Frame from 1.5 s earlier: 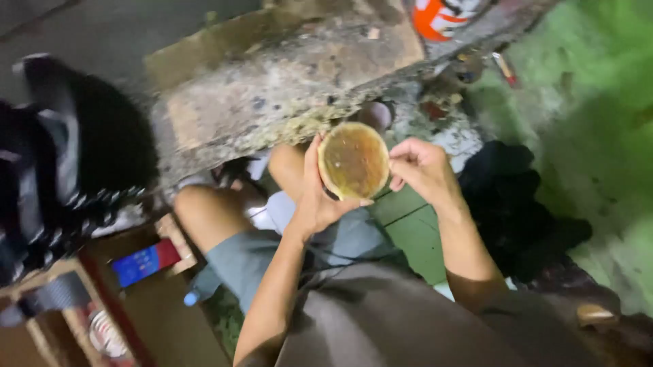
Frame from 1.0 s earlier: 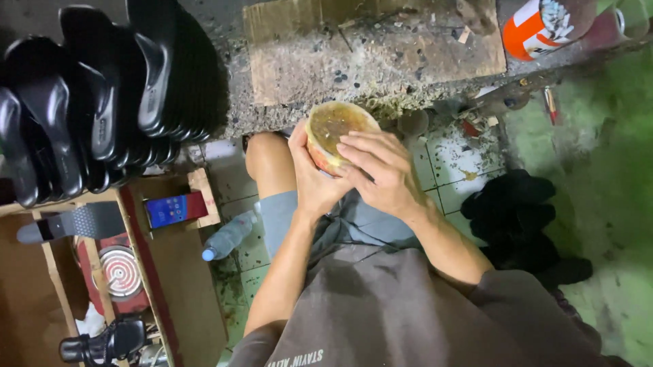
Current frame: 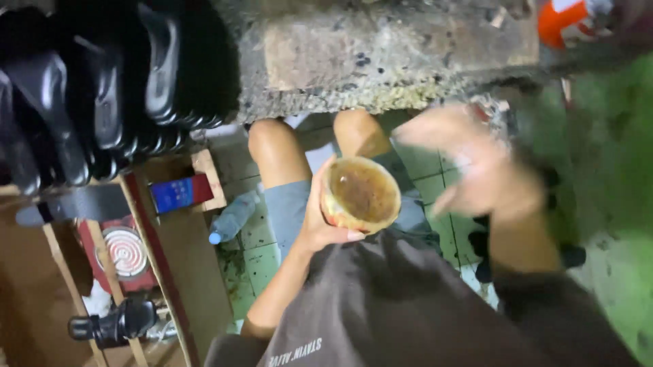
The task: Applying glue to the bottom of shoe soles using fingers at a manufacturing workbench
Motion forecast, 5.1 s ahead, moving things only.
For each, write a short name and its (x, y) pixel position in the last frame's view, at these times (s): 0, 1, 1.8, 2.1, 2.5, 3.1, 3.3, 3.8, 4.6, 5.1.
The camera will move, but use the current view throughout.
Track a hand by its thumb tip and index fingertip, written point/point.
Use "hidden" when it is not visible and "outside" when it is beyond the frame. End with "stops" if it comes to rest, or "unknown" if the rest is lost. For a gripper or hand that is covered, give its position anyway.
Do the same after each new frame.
orange glue pot with crusted rim: (357, 199) (365, 232) (369, 55) (371, 13) (370, 17) (392, 21) stops
clear glue-stained round lid: (361, 193) outside (483, 18) stops
black sandal sole with stamped tan underside: (163, 51) (163, 51) (163, 51) (163, 51) (162, 28) (233, 154) (282, 202) (308, 205) (333, 184) (333, 183)
left hand: (358, 235)/(331, 161) (358, 267)/(349, 189) (384, 101)/(327, 38) (394, 57)/outside (221, 44)/(205, 27) (225, 175)/(228, 107) (243, 205)/(289, 151) (263, 175)/(317, 149) (298, 153)/(325, 138) (300, 144)/(338, 127)
right hand: (465, 165)/(421, 125) outside outside (490, 22)/(498, 3) (428, 95)/(457, 66) (373, 68)/outside (420, 27)/outside (394, 4)/outside (329, 184)/(327, 129) (339, 181)/(317, 152)

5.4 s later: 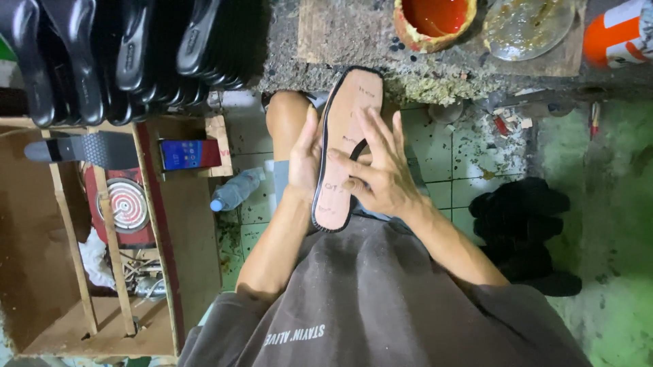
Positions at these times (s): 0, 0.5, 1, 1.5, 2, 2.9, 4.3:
black sandal sole with stamped tan underside: (346, 146) (344, 131) (323, 132) (332, 108) (346, 112) (290, 159) (331, 173)
left hand: (310, 107)/(353, 96) (323, 95)/(350, 89) (285, 100)/(331, 82) (304, 80)/(352, 69) (325, 76)/(382, 79) (266, 109)/(332, 104) (312, 160)/(338, 120)
right hand: (342, 189)/(326, 157) (343, 188)/(335, 163) outside (392, 172)/(365, 155) (343, 201)/(330, 172) (380, 88)/(380, 45) (360, 162)/(342, 127)

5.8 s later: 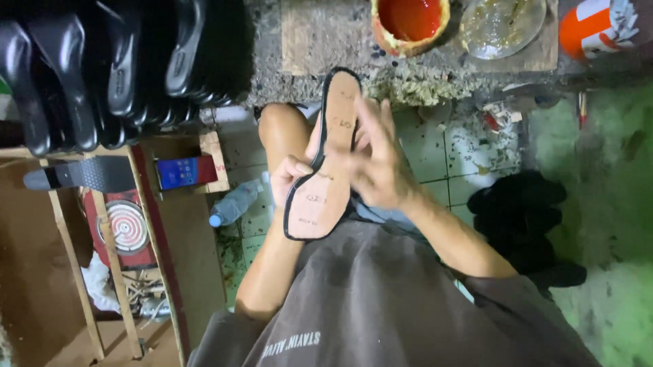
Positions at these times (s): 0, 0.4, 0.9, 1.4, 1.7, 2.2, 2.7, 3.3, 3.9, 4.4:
black sandal sole with stamped tan underside: (328, 161) (330, 162) (332, 145) (327, 142) (322, 144) (315, 137) (306, 136) (330, 128) (333, 134) (330, 135)
left hand: (306, 168)/(335, 105) (314, 160)/(340, 104) (326, 125)/(349, 96) (317, 132)/(317, 92) (311, 126)/(318, 88) (303, 112)/(314, 85) (291, 122)/(307, 87) (328, 129)/(334, 98) (326, 120)/(334, 88) (315, 120)/(336, 88)
right hand: (353, 166)/(327, 144) (354, 169)/(325, 148) (331, 192)/(314, 164) (327, 216)/(308, 189) (324, 209)/(303, 183) (328, 186)/(312, 170) (432, 20)/(410, 27) (335, 180)/(313, 143) (354, 204)/(317, 190) (337, 210)/(322, 185)

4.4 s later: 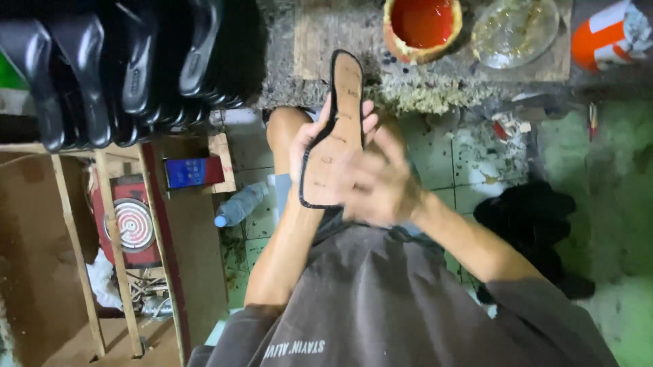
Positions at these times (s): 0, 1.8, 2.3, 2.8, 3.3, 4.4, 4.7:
black sandal sole with stamped tan underside: (336, 135) (377, 146) (431, 134) hidden hidden hidden hidden
black sandal sole with tan underside: (204, 35) (204, 35) (204, 35) (204, 35) (204, 35) (266, 164) (295, 174)
left hand: (321, 119)/(343, 88) (330, 90)/(394, 86) (358, 151)/(401, 107) (391, 209)/(399, 182) (317, 166)/(315, 146) (259, 191)/(301, 126) (289, 201)/(273, 162)
right hand: (342, 209)/(327, 184) (408, 221)/(401, 226) (455, 225)/(584, 196) unknown

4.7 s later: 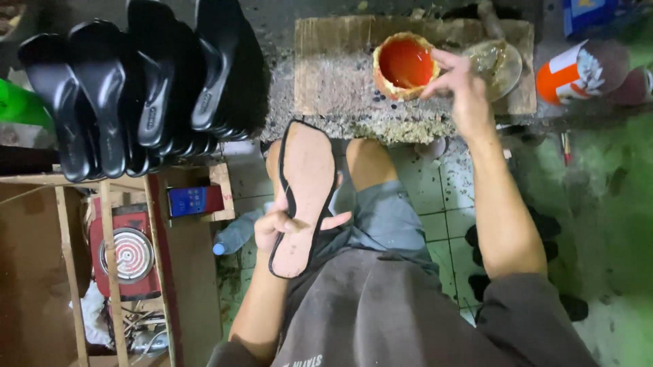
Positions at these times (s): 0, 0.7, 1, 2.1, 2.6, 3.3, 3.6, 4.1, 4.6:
black sandal sole with tan underside: (302, 196) (340, 208) (343, 209) (333, 177) (312, 178) (333, 151) (333, 152) (271, 194) (312, 209)
left hand: (293, 223)/(279, 187) (325, 246)/(338, 166) (330, 240)/(347, 164) (298, 155)/(336, 137) (286, 156)/(329, 138) (314, 132)/(346, 118) (313, 131)/(352, 124) (264, 162)/(269, 123) (300, 199)/(321, 154)
right hand: (451, 63)/(427, 92) (356, 195)/(352, 142) (363, 192)/(347, 153) (348, 231)/(325, 208) (417, 57)/(399, 77) (343, 212)/(328, 172) (336, 241)/(318, 205) (346, 220)/(355, 158) (418, 57)/(401, 79)

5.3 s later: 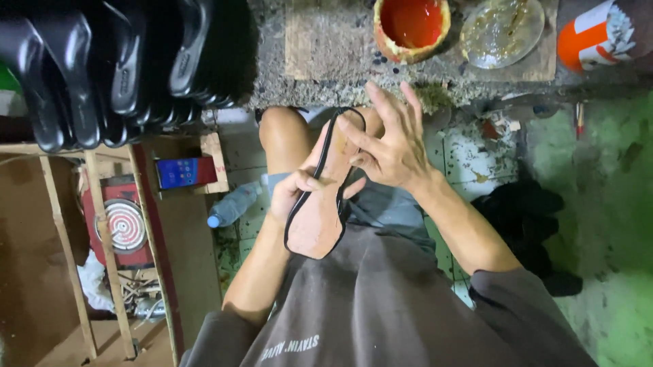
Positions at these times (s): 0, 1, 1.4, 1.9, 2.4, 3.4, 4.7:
black sandal sole with tan underside: (324, 188) (308, 176) (302, 166) (321, 154) (329, 157) (326, 158) (342, 230)
left hand: (313, 174)/(341, 144) (293, 138)/(334, 124) (275, 141)/(322, 116) (313, 133)/(326, 103) (323, 117)/(354, 102) (320, 122)/(363, 115) (337, 192)/(386, 202)
right hand: (346, 163)/(335, 121) (390, 64)/(394, 23) (426, 28)/(405, 35) (327, 211)/(314, 169) (330, 218)/(306, 188) (341, 222)/(331, 197) (419, 233)/(429, 224)

